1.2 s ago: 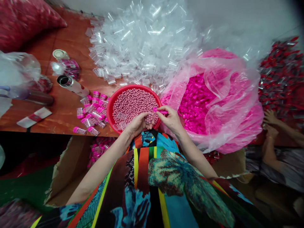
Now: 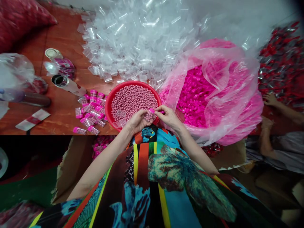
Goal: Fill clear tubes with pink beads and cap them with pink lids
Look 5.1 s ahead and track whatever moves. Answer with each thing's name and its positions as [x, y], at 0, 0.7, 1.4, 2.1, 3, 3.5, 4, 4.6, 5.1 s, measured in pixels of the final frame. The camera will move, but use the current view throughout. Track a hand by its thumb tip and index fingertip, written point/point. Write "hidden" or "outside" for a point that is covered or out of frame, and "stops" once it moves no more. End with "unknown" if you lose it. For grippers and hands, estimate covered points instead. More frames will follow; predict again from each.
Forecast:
bunch of clear tubes: [149, 117] [149, 119] [148, 117] [148, 117] [149, 118] [90, 108] hidden hidden hidden
handful of pink lids: [152, 111] [153, 112] [152, 111] [150, 110] [151, 111] [89, 103] hidden hidden hidden
bunch of clear tubes: hidden hidden hidden hidden hidden [137, 123] [138, 119] [141, 112] [143, 112]
left hand: [149, 111]/[153, 111] [155, 113]/[154, 115] [152, 113]/[151, 113] [155, 112]/[153, 112] [151, 113]/[153, 115] [108, 99]/[110, 100] [143, 121]/[143, 118] [145, 115]/[145, 111] [150, 115]/[143, 110]
right hand: [153, 111]/[154, 112] [154, 114]/[149, 111] [154, 111]/[155, 103] [147, 121]/[148, 106] [146, 122]/[148, 107] [145, 122]/[142, 119] [143, 119]/[139, 115] [181, 114]/[178, 112] [172, 111]/[174, 113]

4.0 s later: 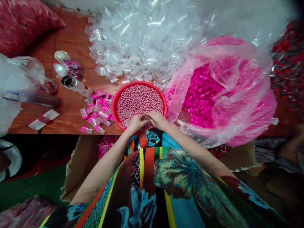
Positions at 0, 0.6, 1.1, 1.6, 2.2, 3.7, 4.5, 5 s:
bunch of clear tubes: [144, 119] [147, 112] [150, 112] [157, 114] [156, 113] [156, 115] [154, 115] [157, 113]
handful of pink lids: hidden hidden [182, 113] [174, 106] [156, 106] [155, 108] [152, 108] [155, 107]
left hand: [149, 121]/[149, 118] [151, 115]/[150, 110] [156, 115]/[149, 110] [155, 109]/[160, 109] [154, 110]/[157, 110] [158, 112]/[158, 111] [158, 111]/[158, 112] [160, 109]/[159, 110]
right hand: [149, 118]/[144, 115] [187, 114]/[184, 112] [177, 111]/[179, 113] [174, 109]/[172, 106] [160, 112]/[157, 105] [161, 111]/[156, 109] [158, 113]/[153, 111] [154, 117]/[154, 106]

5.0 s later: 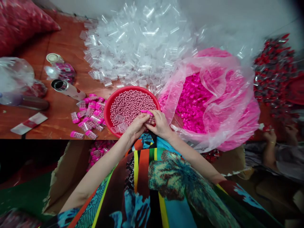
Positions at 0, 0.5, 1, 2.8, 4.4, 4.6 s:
bunch of clear tubes: [150, 119] [152, 125] [151, 122] hidden hidden hidden
handful of pink lids: [147, 113] [154, 119] [152, 115] hidden hidden hidden
bunch of clear tubes: hidden hidden hidden [118, 119] [143, 113] [147, 114]
left hand: [152, 115]/[152, 115] [156, 123]/[154, 123] [152, 118]/[152, 119] [122, 120]/[120, 116] [148, 116]/[145, 115] [151, 116]/[149, 114]
right hand: [146, 123]/[147, 111] [154, 111]/[146, 115] [145, 129]/[147, 111] [122, 120]/[120, 115] [172, 117]/[172, 117] unknown

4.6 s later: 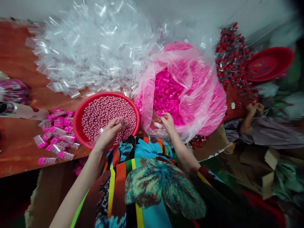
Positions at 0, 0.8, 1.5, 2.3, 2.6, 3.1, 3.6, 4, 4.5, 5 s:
bunch of clear tubes: [120, 122] [121, 130] [120, 130] [121, 132] [122, 132] [122, 134] [124, 132] [122, 130] [125, 131] [47, 138]
handful of pink lids: [152, 117] [125, 122] [122, 120] [121, 125] [122, 125] [122, 127] [125, 126] [121, 123] [124, 125] [46, 132]
left hand: [124, 124]/[124, 120] [120, 124]/[126, 127] [117, 125]/[123, 126] [124, 127]/[124, 129] [125, 127]/[125, 129] [123, 128]/[124, 130] [126, 128]/[126, 128] [124, 125]/[123, 128] [125, 126]/[125, 128] [58, 133]/[51, 128]

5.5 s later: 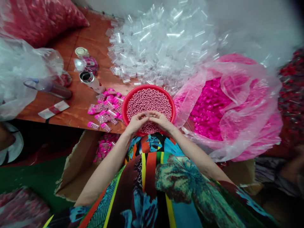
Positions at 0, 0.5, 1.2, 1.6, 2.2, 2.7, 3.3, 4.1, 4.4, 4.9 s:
bunch of clear tubes: [145, 116] [147, 109] [158, 108] [165, 114] [166, 115] [165, 118] [165, 117] [167, 119] [166, 119] [164, 119]
handful of pink lids: hidden hidden [193, 115] [194, 115] [174, 108] [171, 110] [170, 111] [170, 112] [169, 113] [167, 113]
left hand: [150, 118]/[149, 115] [149, 113]/[151, 114] [165, 113]/[162, 109] [170, 114]/[168, 112] [166, 109]/[172, 113] [169, 113]/[169, 114] [167, 112]/[168, 113] [171, 116]/[169, 116] stops
right hand: [147, 118]/[146, 113] [175, 114]/[173, 113] [190, 114]/[189, 113] [190, 112]/[190, 114] [175, 110]/[171, 106] [172, 112]/[168, 109] [173, 110]/[168, 108] [172, 112]/[167, 110] [172, 113]/[166, 113] [161, 122]/[164, 114]

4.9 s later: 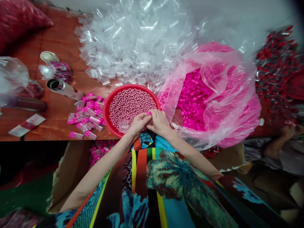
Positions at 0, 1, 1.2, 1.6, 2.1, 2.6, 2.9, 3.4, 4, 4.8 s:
bunch of clear tubes: [148, 120] [148, 121] [148, 121] [147, 122] [142, 122] [140, 121] [140, 121] [85, 114] hidden hidden
handful of pink lids: [149, 113] [149, 114] [149, 115] [148, 116] [142, 116] [141, 115] [141, 116] [86, 109] hidden hidden
bunch of clear tubes: [123, 126] [123, 126] [123, 126] [123, 126] [123, 126] [123, 126] [123, 126] [124, 127] [135, 118] [138, 113]
left hand: [154, 116]/[151, 118] [153, 118]/[151, 118] [153, 118]/[151, 119] [151, 118]/[149, 121] [146, 117]/[144, 120] [141, 115]/[142, 120] [143, 115]/[143, 120] [93, 111]/[87, 107] [132, 120]/[134, 120] [141, 118]/[141, 114]
right hand: [145, 124]/[147, 114] [148, 124]/[147, 111] [148, 123]/[147, 111] [145, 125]/[145, 115] [140, 125]/[140, 117] [136, 127]/[137, 113] [137, 126]/[137, 115] [127, 128]/[125, 122] [136, 114]/[138, 112] [152, 112]/[152, 113]

